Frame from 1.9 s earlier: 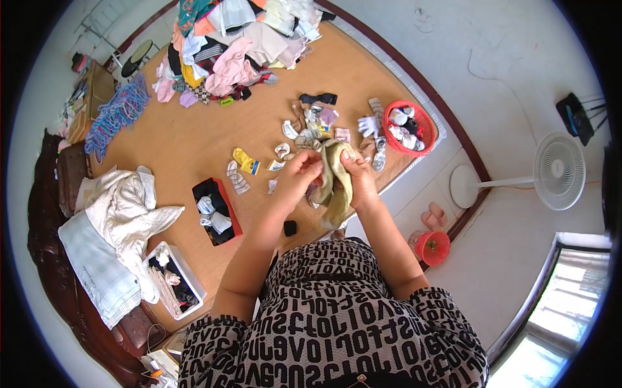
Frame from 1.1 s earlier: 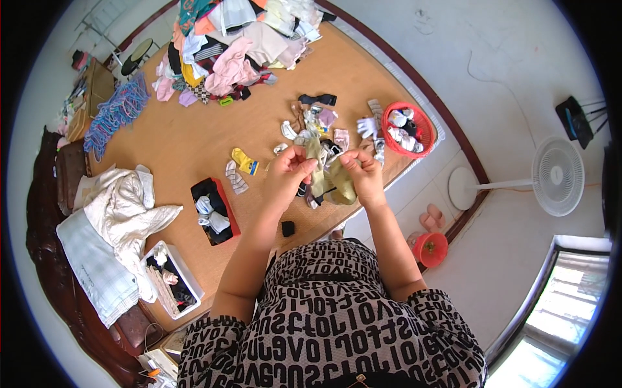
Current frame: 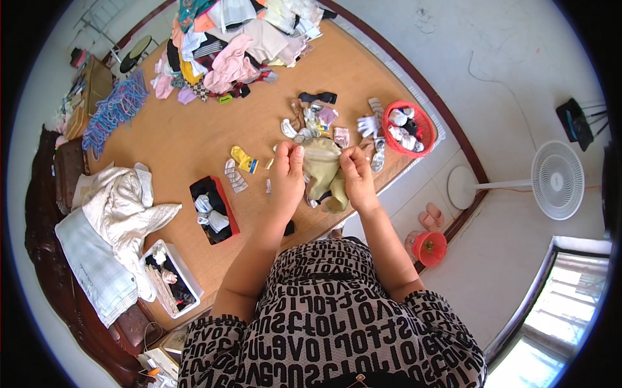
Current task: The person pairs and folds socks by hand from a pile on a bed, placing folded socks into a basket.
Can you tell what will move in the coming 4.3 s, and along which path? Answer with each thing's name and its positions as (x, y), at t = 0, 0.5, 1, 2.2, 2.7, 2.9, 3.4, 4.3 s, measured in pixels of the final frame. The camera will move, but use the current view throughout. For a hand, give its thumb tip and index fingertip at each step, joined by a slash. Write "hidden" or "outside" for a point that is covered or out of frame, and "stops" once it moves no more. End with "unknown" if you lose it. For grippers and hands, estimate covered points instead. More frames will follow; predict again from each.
pair of olive green socks: (324, 170) (344, 169) (321, 197) (325, 174) (325, 173) (323, 176) (323, 152) (342, 166)
left hand: (302, 147)/(302, 152) (332, 172)/(327, 175) (313, 157)/(317, 172) (303, 151)/(308, 151) (309, 149)/(322, 152) (277, 135)/(294, 133) (309, 146)/(324, 145) (340, 190)/(341, 180)
right hand: (342, 157)/(340, 160) (369, 132)/(364, 135) (318, 159)/(325, 169) (339, 165)/(340, 149) (341, 149)/(348, 151) (378, 144)/(383, 148) (328, 157)/(334, 157) (353, 137)/(350, 135)

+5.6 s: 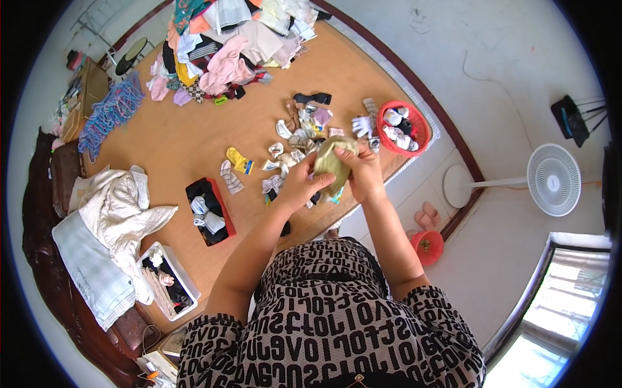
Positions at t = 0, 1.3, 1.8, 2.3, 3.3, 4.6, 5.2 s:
pair of olive green socks: (332, 165) (324, 187) (324, 197) (322, 193) (337, 168) (327, 180) (329, 176)
left hand: (333, 174)/(329, 158) (324, 175)/(330, 170) (311, 164)/(323, 172) (324, 179)/(327, 178) (330, 183)/(321, 166) (330, 185)/(322, 180) (325, 175)/(312, 175)
right hand: (339, 149)/(337, 144) (336, 174)/(333, 164) (340, 179)/(332, 172) (330, 180)/(327, 175) (352, 158)/(346, 155) (343, 182)/(335, 169) (328, 182)/(333, 169)

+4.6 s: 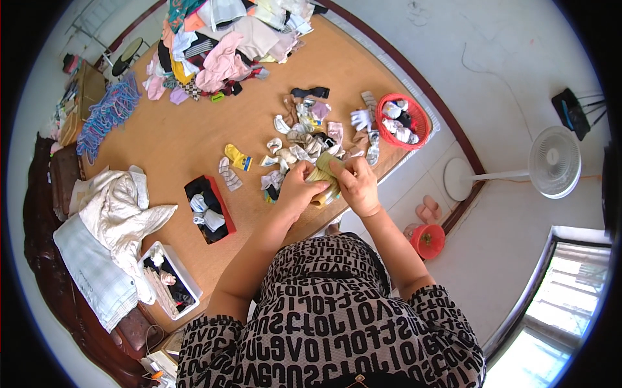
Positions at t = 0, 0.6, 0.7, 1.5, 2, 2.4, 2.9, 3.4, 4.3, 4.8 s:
pair of olive green socks: (326, 175) (327, 170) (332, 164) (325, 157) (324, 160) (328, 159) (327, 158) (319, 163) (336, 171) (315, 182)
left hand: (329, 180)/(321, 174) (324, 169)/(310, 170) (320, 166)/(314, 165) (316, 171)/(309, 165) (315, 173)/(311, 163) (319, 177)/(319, 166) (322, 176)/(322, 168) (315, 178)/(313, 172) (319, 183)/(326, 176) (299, 183)/(307, 175)
right hand: (342, 176)/(334, 163) (327, 177)/(331, 163) (332, 167)/(338, 159) (321, 173)/(333, 159) (320, 176)/(327, 167) (326, 174)/(332, 164) (329, 171)/(338, 163) (327, 178)/(329, 174) (348, 172)/(347, 170) (322, 170)/(310, 168)

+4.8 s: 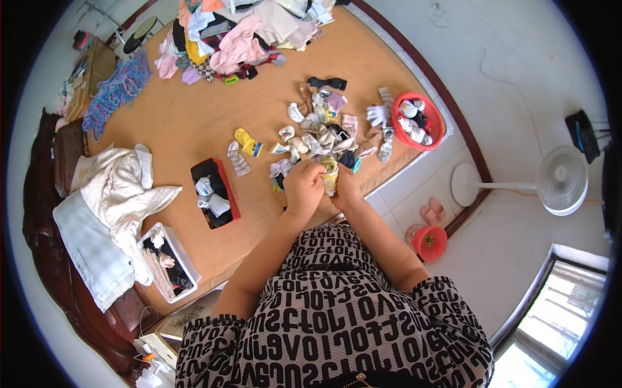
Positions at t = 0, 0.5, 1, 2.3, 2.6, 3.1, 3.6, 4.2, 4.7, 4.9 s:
pair of olive green socks: (328, 176) (305, 180) (317, 169) (416, 102) stops
pale pink patterned sock: (349, 125) (349, 125) (349, 125) (349, 125) (353, 126) (308, 154) (311, 163) (321, 153) (318, 161) (293, 166)
pale pink patterned sock: (366, 150) (366, 150) (366, 150) (366, 150) (365, 150) (361, 149) (360, 119) (342, 138) (337, 129) (277, 194)
left hand: (312, 175)/(321, 168) (297, 169)/(301, 164) (311, 172)/(318, 170) (322, 189)/(323, 190) (329, 184)/(331, 185) (323, 159)/(327, 164) (315, 173)/(315, 171) (331, 161)/(327, 149) (310, 164)/(321, 167) (287, 152)/(304, 150)
right hand: (335, 163)/(324, 161) (312, 161)/(304, 163) (328, 154)/(319, 155) (393, 124)/(391, 125) (351, 145)/(353, 148) (358, 158)/(359, 159) (362, 121)/(360, 121) (351, 113)/(350, 115) (325, 128)/(330, 123) (278, 191)/(282, 175)

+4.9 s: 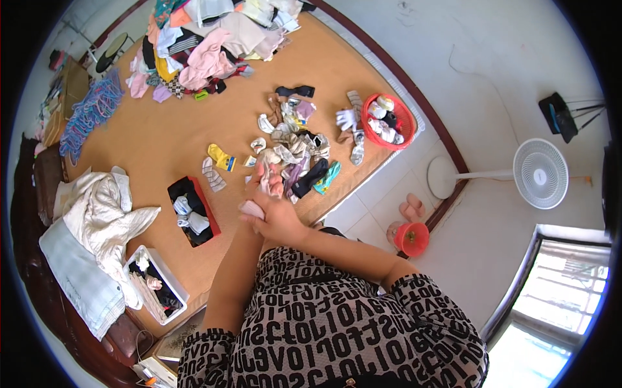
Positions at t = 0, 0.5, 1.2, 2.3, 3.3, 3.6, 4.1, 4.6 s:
pale pink patterned sock: (266, 178) (304, 193) (311, 186) (304, 185) (287, 142) (293, 149) (316, 160) (305, 152)
pale pink patterned sock: (253, 209) (304, 135) (318, 128) (305, 146) (311, 154) (325, 133) (343, 129) (350, 122)
left hand: (260, 165)/(277, 161) (290, 164)/(302, 169) (300, 158)/(311, 164) (285, 154)/(292, 175) (296, 142)/(297, 130) (287, 140)/(291, 120) (316, 154)/(298, 135) (289, 135)/(289, 137)
right hand: (254, 204)/(256, 189) (291, 148)/(301, 136) (304, 133)/(312, 128) (302, 152)/(309, 161) (311, 143)/(317, 136) (317, 143)/(317, 144) (315, 139)/(316, 137) (336, 120)/(336, 130)

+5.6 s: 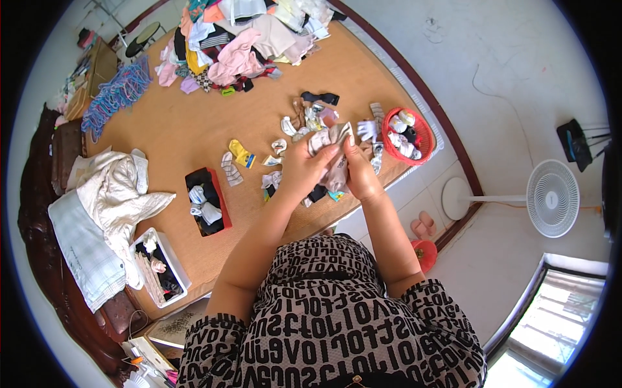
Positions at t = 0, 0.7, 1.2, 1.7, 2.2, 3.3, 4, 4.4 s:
pale pink patterned sock: (322, 143) (316, 148) (314, 145) (314, 148) (315, 154) (306, 138) (345, 140) (333, 152)
pale pink patterned sock: (338, 160) (342, 150) (341, 157) (335, 158) (330, 162) (318, 139) (352, 137) (342, 147)
left hand: (334, 144)/(331, 138) (311, 135)/(318, 141) (324, 154)/(323, 144) (313, 152)/(318, 150) (300, 121)/(316, 130) (304, 111)/(316, 113) (339, 163)/(325, 155) (308, 151)/(301, 152)
right hand: (351, 134)/(329, 130) (352, 137)/(346, 133) (354, 132)/(362, 122) (367, 131)/(369, 132) (336, 142)/(339, 136) (325, 175)/(332, 157) (366, 114)/(365, 108) (363, 125)/(373, 126)

